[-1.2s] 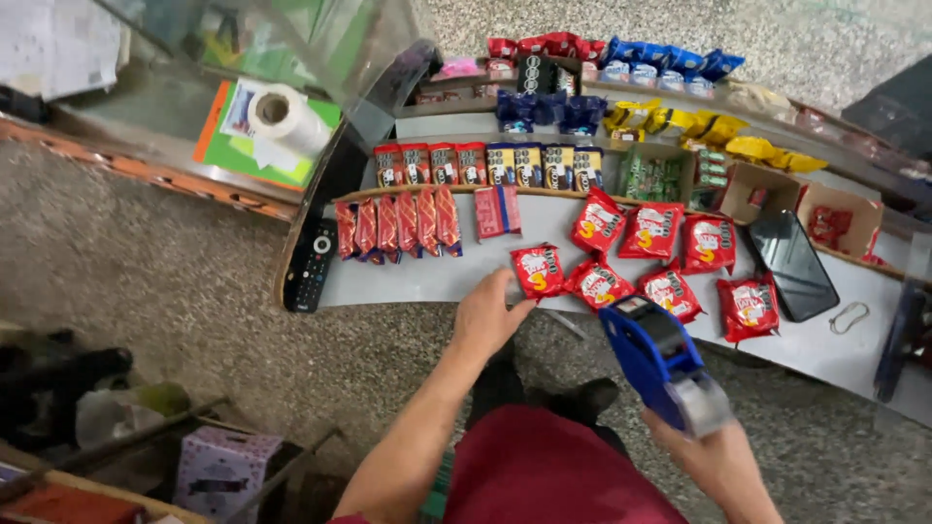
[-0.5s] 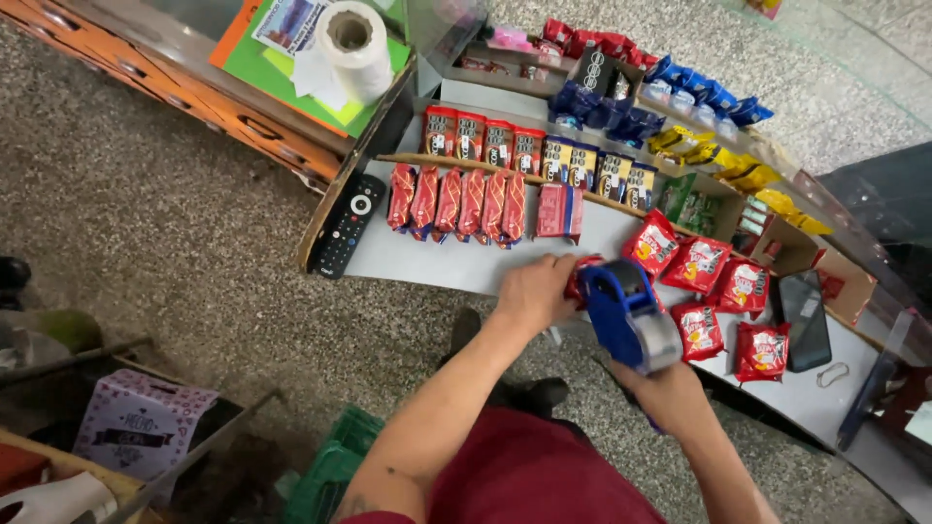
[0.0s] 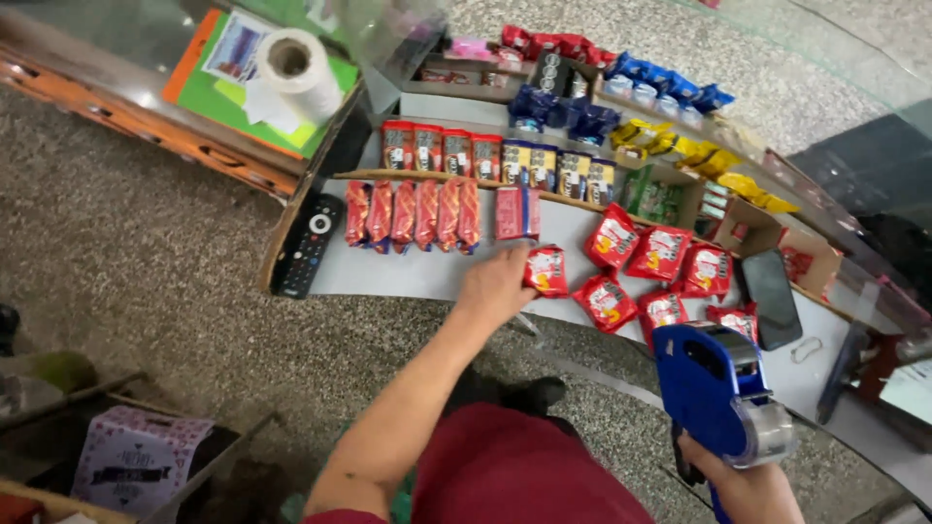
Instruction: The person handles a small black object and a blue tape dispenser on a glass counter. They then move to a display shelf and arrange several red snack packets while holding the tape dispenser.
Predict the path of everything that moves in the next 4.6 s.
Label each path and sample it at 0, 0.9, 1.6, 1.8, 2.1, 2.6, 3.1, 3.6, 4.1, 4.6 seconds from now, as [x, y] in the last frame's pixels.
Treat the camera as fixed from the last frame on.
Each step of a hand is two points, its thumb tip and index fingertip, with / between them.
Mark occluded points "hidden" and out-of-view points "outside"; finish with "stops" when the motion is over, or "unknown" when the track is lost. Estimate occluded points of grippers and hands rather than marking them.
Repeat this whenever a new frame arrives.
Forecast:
blue tape dispenser (label gun): [718, 393] [687, 374] [738, 412] [771, 431] [766, 418] [804, 451] [816, 476] [808, 475] [804, 475] [801, 483]
red snack packet: [613, 237] [613, 237] [613, 237] [613, 237] [613, 237] [613, 237] [616, 237] [618, 238] [627, 240] [653, 245]
left hand: [534, 292]/[524, 249] [591, 284]/[588, 294] [596, 274]/[593, 290] [604, 274]/[605, 280] [638, 303]/[637, 313] [655, 296]/[647, 303] [626, 219]/[613, 220] [619, 212]/[607, 226] [619, 213]/[605, 233] [626, 248]/[610, 237]
right hand: [685, 444]/[694, 422] [677, 420]/[690, 398] [720, 465]/[725, 435] [744, 483]/[745, 466] [746, 465]/[753, 444] [782, 502]/[786, 482] [789, 523]/[794, 511] [779, 521]/[794, 495] [773, 521]/[808, 489] [768, 522]/[784, 515]

